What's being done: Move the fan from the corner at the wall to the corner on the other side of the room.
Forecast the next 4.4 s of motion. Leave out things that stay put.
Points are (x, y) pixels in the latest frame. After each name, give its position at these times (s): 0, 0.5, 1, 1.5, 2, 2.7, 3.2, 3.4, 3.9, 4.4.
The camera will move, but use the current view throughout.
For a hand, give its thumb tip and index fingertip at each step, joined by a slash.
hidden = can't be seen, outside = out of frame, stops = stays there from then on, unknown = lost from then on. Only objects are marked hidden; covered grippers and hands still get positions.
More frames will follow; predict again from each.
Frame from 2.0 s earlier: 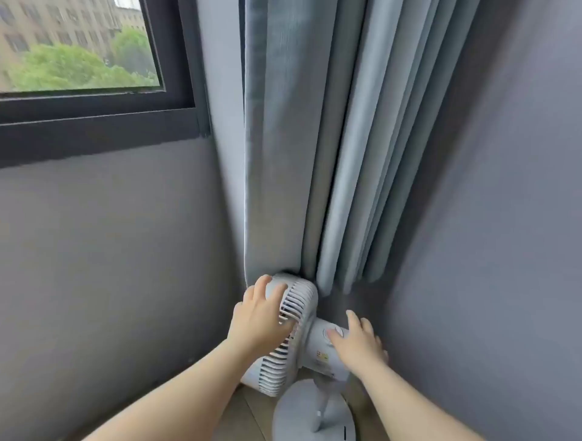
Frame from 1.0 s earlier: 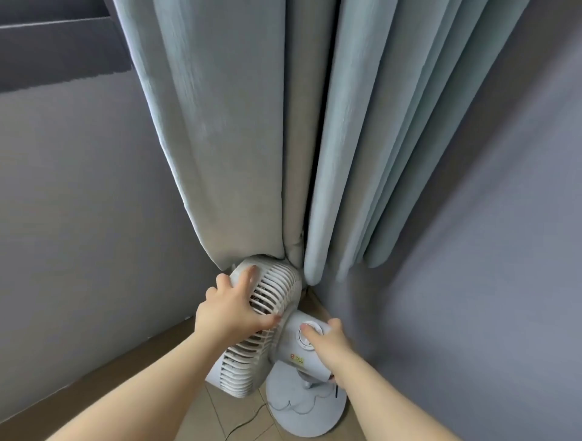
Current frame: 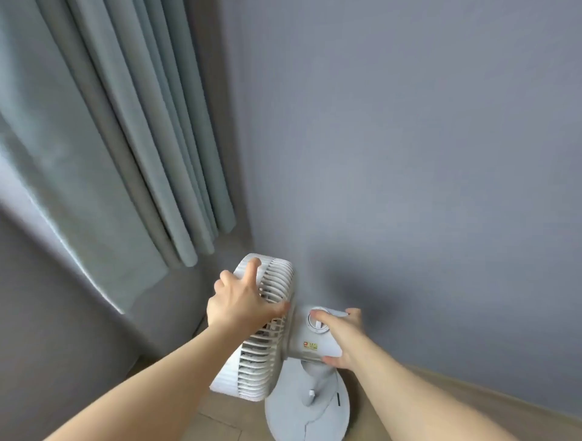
white pedestal fan: (286, 338) (577, 432) outside outside outside outside outside outside outside outside
left hand: (290, 298)/(257, 262) outside/(539, 313) outside outside outside outside outside outside outside outside
right hand: (310, 310)/(340, 307) outside outside outside outside outside outside outside outside outside

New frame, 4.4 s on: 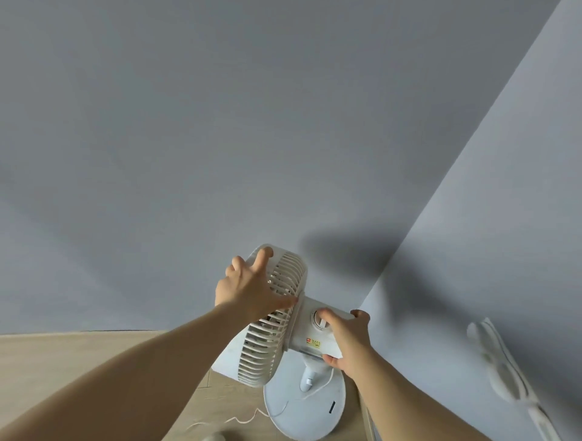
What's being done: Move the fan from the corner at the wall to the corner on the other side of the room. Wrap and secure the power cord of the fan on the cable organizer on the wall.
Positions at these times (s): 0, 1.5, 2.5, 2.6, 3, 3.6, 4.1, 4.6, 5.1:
white pedestal fan: (289, 330) (314, 316) (302, 316) (297, 311) (295, 307) (306, 315) (309, 310) stops
white power cord: (264, 414) (264, 414) (264, 414) (264, 414) (330, 383) (383, 362) (426, 317) (468, 273) (478, 336)
left hand: (300, 298)/(271, 254) (316, 281)/(284, 247) (352, 292)/(347, 301) (349, 289)/(344, 299) (350, 286)/(345, 293) (350, 282)/(346, 276) (360, 239)/(356, 228) (377, 214)/(377, 208) (402, 259)/(404, 250)
right hand: (318, 312)/(344, 308) (333, 294)/(352, 283) (365, 339)/(355, 331) (355, 340)/(349, 331) (344, 346)/(341, 354) (372, 314)/(376, 315) (402, 274)/(411, 290) (445, 222)/(449, 229) (463, 281)/(465, 289)

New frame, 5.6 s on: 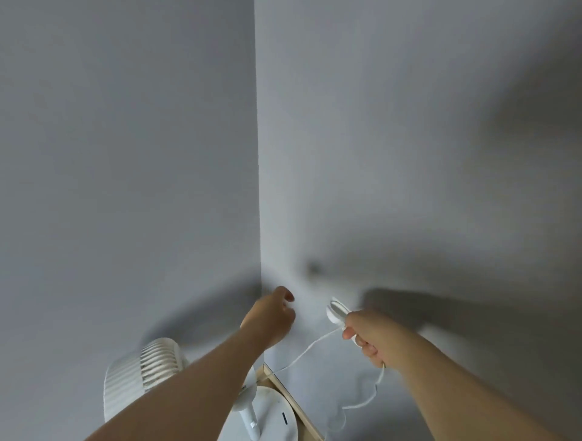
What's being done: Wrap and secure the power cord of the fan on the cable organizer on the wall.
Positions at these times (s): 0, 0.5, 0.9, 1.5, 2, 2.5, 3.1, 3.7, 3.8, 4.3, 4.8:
white power cord: (355, 341) (392, 368) (402, 424) outside (421, 420) (406, 424) (402, 407) (400, 425) (405, 427) (378, 387) (384, 372)
left hand: (285, 304)/(291, 295) (340, 331)/(356, 310) (322, 360)/(330, 333) (335, 369)/(338, 342) (347, 364)/(364, 331) (351, 353)/(357, 320) (343, 360)/(360, 334) (371, 341)/(362, 331) (380, 344)/(369, 337) (331, 312)/(334, 296) (341, 312)/(341, 304)
right hand: (348, 324)/(346, 337) (387, 333)/(382, 346) (391, 347)/(391, 348) (407, 354)/(392, 338) (407, 345)/(397, 337) (384, 334)/(375, 337) (384, 322)/(383, 333) (374, 315)/(359, 316) (373, 311)/(354, 313) (364, 337)/(356, 332) (375, 333)/(364, 324)

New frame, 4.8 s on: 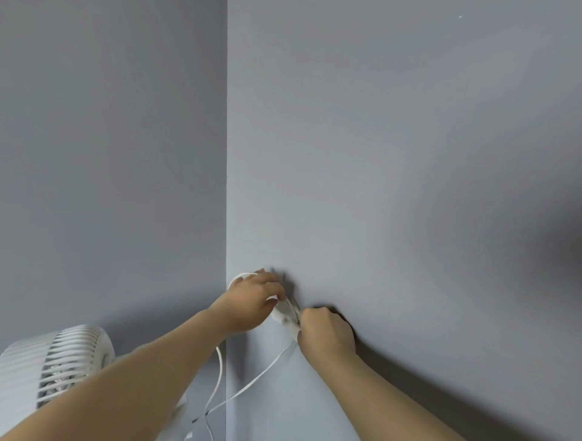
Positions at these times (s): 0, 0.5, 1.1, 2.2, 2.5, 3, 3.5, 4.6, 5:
white power cord: (289, 314) (288, 319) (284, 312) (283, 360) (302, 362) (314, 362) (309, 346) (278, 334) (284, 325)
left hand: (277, 294)/(284, 296) (266, 281)/(275, 281) (266, 286)/(256, 294) (279, 351)/(278, 354) (297, 351)/(295, 353) (292, 333)/(285, 324) (278, 341)/(300, 349) (248, 292)/(281, 296) (275, 291)/(272, 276)
right hand: (314, 324)/(307, 320) (314, 323)/(308, 319) (312, 323)/(306, 318) (308, 326)/(305, 324) (312, 353)/(310, 354) (332, 376)/(328, 384) (335, 337)/(323, 333) (299, 319)/(297, 323) (313, 333)/(305, 329)

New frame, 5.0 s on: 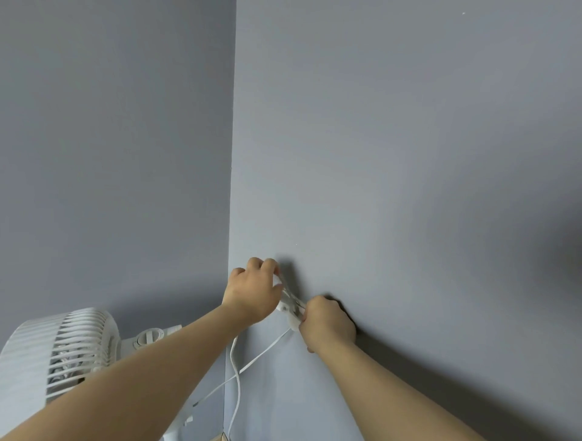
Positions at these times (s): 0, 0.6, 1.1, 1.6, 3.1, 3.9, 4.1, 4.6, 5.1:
white power cord: (286, 314) (287, 324) (286, 326) (271, 338) (299, 341) (316, 329) (318, 330) (315, 330) (282, 316)
left hand: (279, 281)/(276, 267) (296, 293)/(275, 270) (281, 288)/(280, 295) (282, 293)/(278, 303) (279, 321)/(284, 317) (265, 331)/(299, 325) (264, 334)/(298, 329) (284, 308)/(291, 304) (279, 287)/(277, 287)
right hand: (315, 323)/(307, 319) (318, 316)/(310, 312) (317, 317)/(308, 315) (319, 318)/(309, 314) (302, 347)/(304, 377) (334, 324)/(338, 331) (332, 315)/(320, 320) (308, 305)/(316, 307) (306, 285)/(293, 282)

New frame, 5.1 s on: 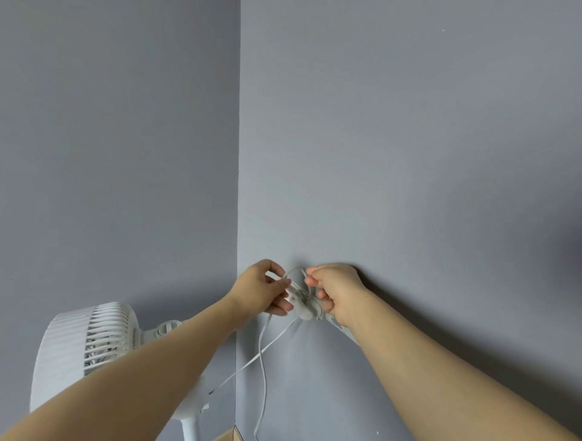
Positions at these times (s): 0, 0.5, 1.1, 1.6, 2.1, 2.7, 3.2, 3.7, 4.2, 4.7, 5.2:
white power cord: (291, 305) (291, 307) (296, 308) (298, 310) (297, 314) (287, 308) (287, 321) (298, 328) (313, 330) (320, 333) (322, 320)
left hand: (287, 278)/(286, 277) (284, 284)/(293, 277) (312, 286)/(285, 270) (307, 283)/(275, 271) (300, 285)/(292, 288) (286, 288)/(287, 290) (287, 321)/(288, 313) (298, 326)/(301, 326) (295, 305)/(292, 298) (282, 309)/(314, 303) (277, 309)/(305, 311)
right hand: (313, 276)/(300, 274) (307, 295)/(300, 297) (311, 302)/(307, 303) (313, 300)/(306, 298) (310, 300)/(304, 299) (317, 302)/(309, 302) (315, 306)/(304, 310) (309, 334)/(295, 332) (318, 331)/(320, 350) (336, 344)/(332, 347) (342, 327)/(339, 335)

